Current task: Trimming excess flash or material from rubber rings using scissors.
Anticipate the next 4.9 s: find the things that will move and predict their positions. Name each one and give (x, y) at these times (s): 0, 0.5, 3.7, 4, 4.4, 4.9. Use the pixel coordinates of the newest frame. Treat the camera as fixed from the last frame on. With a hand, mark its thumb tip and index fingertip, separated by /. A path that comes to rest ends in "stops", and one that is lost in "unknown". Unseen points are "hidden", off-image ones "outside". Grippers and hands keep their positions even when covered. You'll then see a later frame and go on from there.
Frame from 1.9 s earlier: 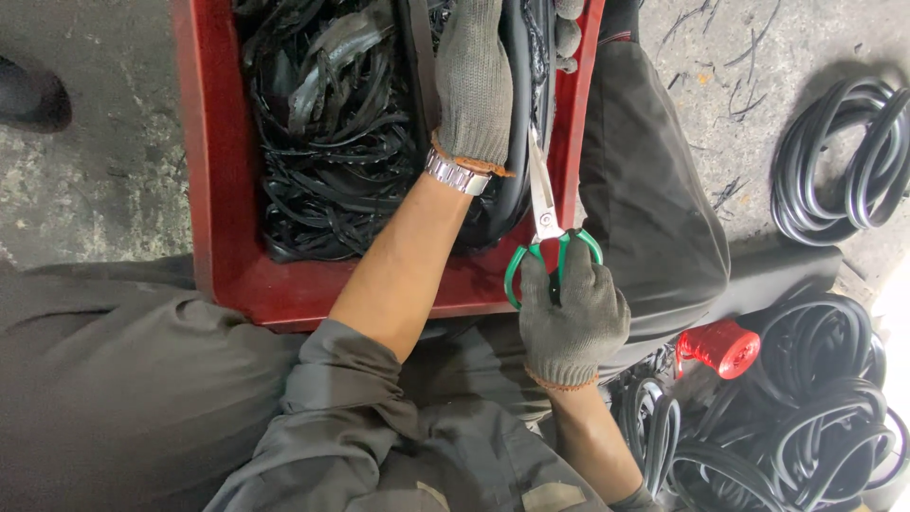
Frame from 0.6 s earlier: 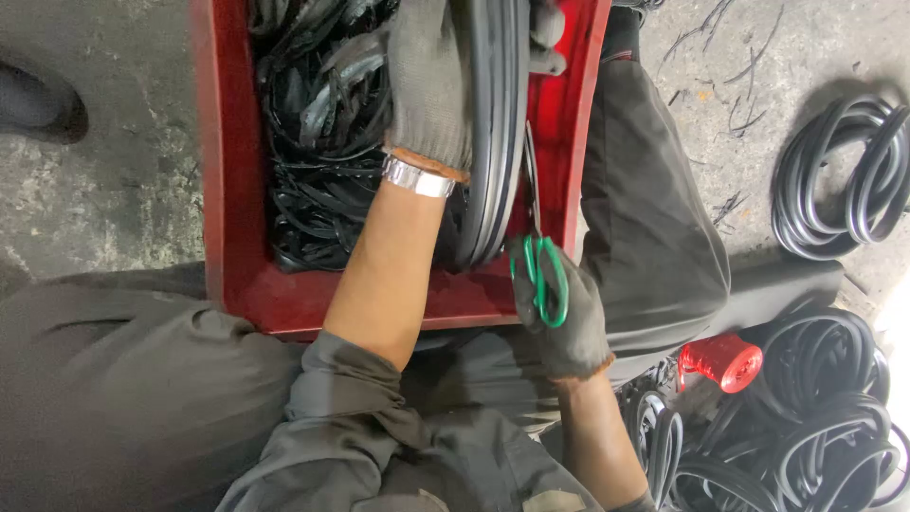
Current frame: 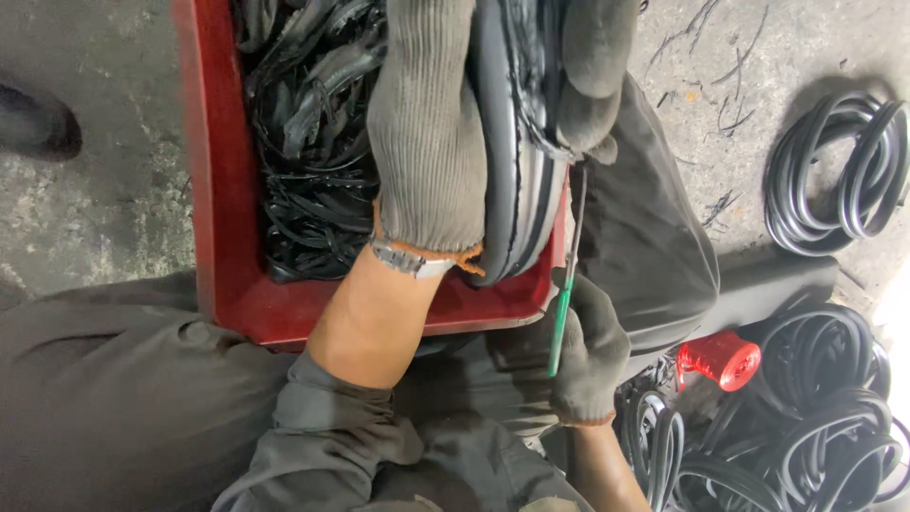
green-handled scissors: (572, 265) (521, 232) (536, 187) (531, 181) (545, 147) (542, 205)
bundle of black rubber rings: (519, 135) (501, 102) (509, 100) (501, 101) (516, 99) (521, 99)
left hand: (476, 14)/outside outside outside/(489, 13) (458, 4)/(485, 21) (478, 9)/(510, 18) (470, 13)/(497, 4)
right hand: (560, 307)/(563, 276) (501, 268)/(551, 236) (522, 225)/(567, 202) (518, 224)/(558, 202) (528, 198)/(569, 171) (523, 246)/(570, 209)

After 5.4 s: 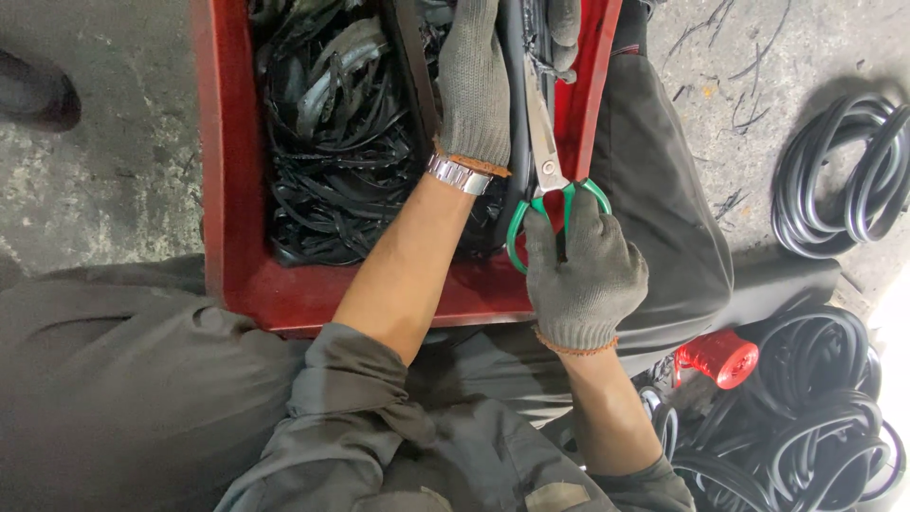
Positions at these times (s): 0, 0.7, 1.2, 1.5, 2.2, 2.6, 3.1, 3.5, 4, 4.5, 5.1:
green-handled scissors: (549, 169) (551, 271) (552, 235) (549, 222) (556, 213) (543, 217) (551, 192) (571, 202) (552, 234) (561, 221) (560, 190)
bundle of black rubber rings: (520, 100) (540, 117) (533, 110) (527, 111) (527, 108) (523, 106) (520, 106) (534, 115) stops
left hand: (482, 9)/outside (497, 26)/outside (488, 8)/(509, 3) (486, 5)/outside (499, 19)/outside (500, 13)/outside (489, 2)/outside (487, 1)/outside outside outside outside/(547, 2)
right hand: (530, 211)/(571, 190) (534, 301)/(579, 267) (532, 270)/(580, 246) (533, 260)/(578, 236) (537, 252)/(580, 220) (523, 255)/(568, 222) (531, 233)/(575, 209) (568, 243)/(584, 218) (536, 277)/(577, 250) (541, 262)/(590, 240) (539, 237)/(588, 213)

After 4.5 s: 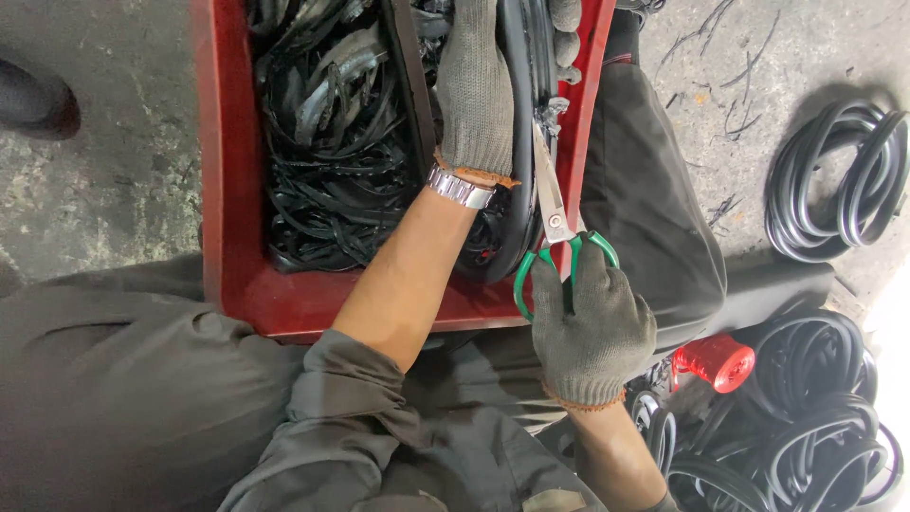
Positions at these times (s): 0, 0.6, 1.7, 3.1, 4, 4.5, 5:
green-handled scissors: (556, 223) (555, 193) (591, 268) (518, 178) (536, 227) (537, 209) (538, 190)
bundle of black rubber rings: (528, 121) (524, 120) (556, 115) (487, 87) (508, 96) stops
left hand: outside/(549, 6) outside/(539, 7) outside outside outside outside outside
right hand: (537, 264)/(585, 242) (534, 239)/(583, 215) (578, 302)/(593, 261) (504, 215)/(542, 193) (522, 262)/(565, 234) (522, 245)/(568, 217) (524, 232)/(573, 206)

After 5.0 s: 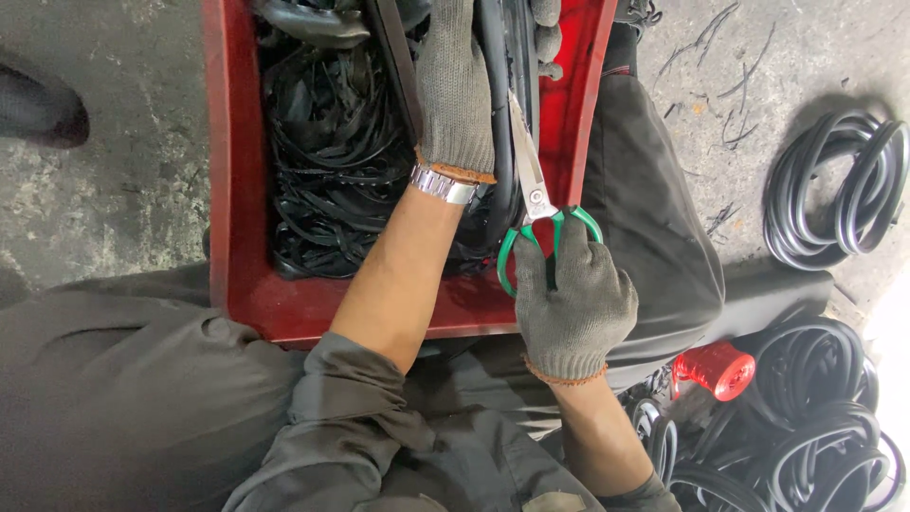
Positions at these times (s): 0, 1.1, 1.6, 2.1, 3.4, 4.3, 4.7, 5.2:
green-handled scissors: (536, 199) (568, 180) (543, 181) (531, 226) (540, 206) (551, 223) (541, 202) (549, 227)
bundle of black rubber rings: (509, 107) (526, 116) (518, 109) (498, 104) (524, 99) (537, 103) (525, 101) (536, 106)
left hand: outside (467, 10)/(505, 1) (476, 9)/(540, 13) outside (497, 21)/outside (491, 22)/(529, 10) (484, 7)/(540, 2) (505, 53)/(510, 9)
right hand: (523, 240)/(571, 215) (557, 218)/(588, 190) (524, 227)/(572, 196) (524, 259)/(556, 230) (523, 245)/(566, 222) (528, 257)/(577, 228) (522, 239)/(572, 213) (532, 261)/(573, 229)

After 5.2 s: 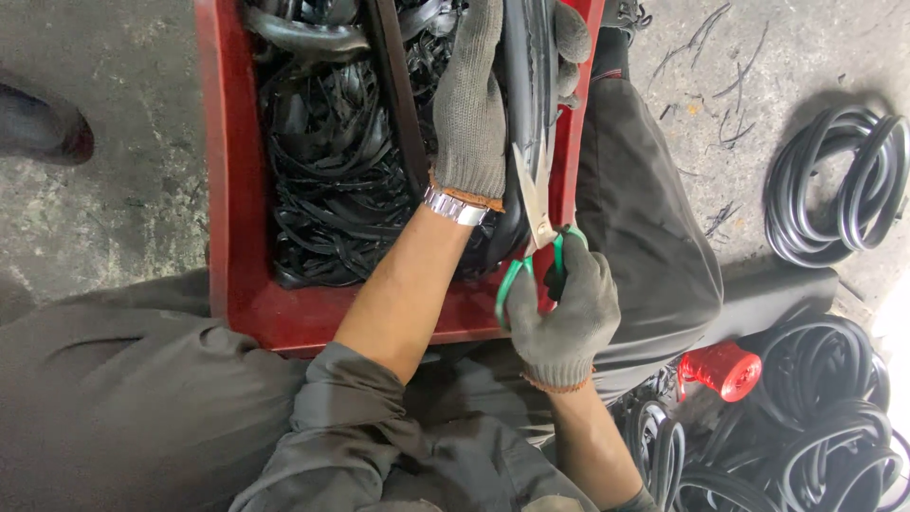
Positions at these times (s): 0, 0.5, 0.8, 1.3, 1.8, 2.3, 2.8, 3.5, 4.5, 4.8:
green-handled scissors: (542, 230) (539, 211) (562, 231) (542, 261) (520, 250) (519, 251) (523, 239) (520, 212) (524, 200) (530, 196)
bundle of black rubber rings: (528, 111) (515, 112) (514, 121) (506, 120) (503, 107) (499, 113) (501, 115) (497, 107) stops
left hand: (496, 60)/(499, 17) (470, 8)/(540, 31) outside/(536, 23) outside outside outside outside outside/(510, 5) (457, 6)/(510, 4) (459, 3)/(521, 8)
right hand: (526, 265)/(566, 231) (519, 251)/(563, 230) (559, 269)/(579, 238) (527, 296)/(562, 262) (509, 284)/(547, 259) (505, 281)/(546, 256) (510, 271)/(549, 245) (504, 251)/(546, 226) (509, 240)/(554, 213) (515, 235)/(557, 207)

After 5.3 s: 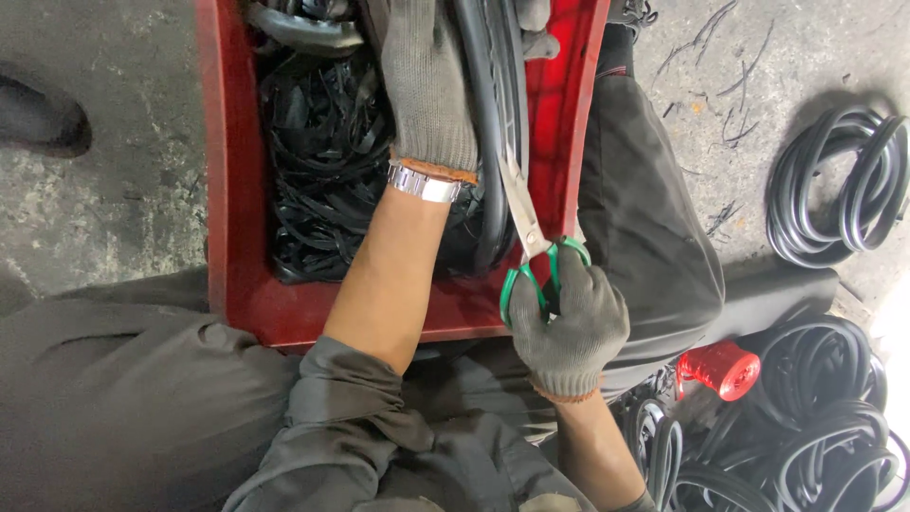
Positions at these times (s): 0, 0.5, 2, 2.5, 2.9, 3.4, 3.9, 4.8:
green-handled scissors: (533, 238) (520, 228) (530, 276) (517, 215) (519, 206) (528, 202) (520, 243) (529, 268)
bundle of black rubber rings: (499, 111) (499, 108) (521, 116) (498, 99) (496, 99) (499, 103) (501, 111) (496, 121)
left hand: outside outside (475, 62)/(471, 7) (439, 5)/outside (439, 13)/(462, 2) (436, 8)/(468, 10) (436, 11)/(476, 10) (435, 1)/(487, 6)
right hand: (520, 274)/(560, 241) (500, 264)/(543, 230) (506, 300)/(563, 264) (497, 249)/(543, 219) (502, 242)/(542, 211) (513, 240)/(547, 222) (501, 277)/(543, 241) (516, 300)/(550, 271)

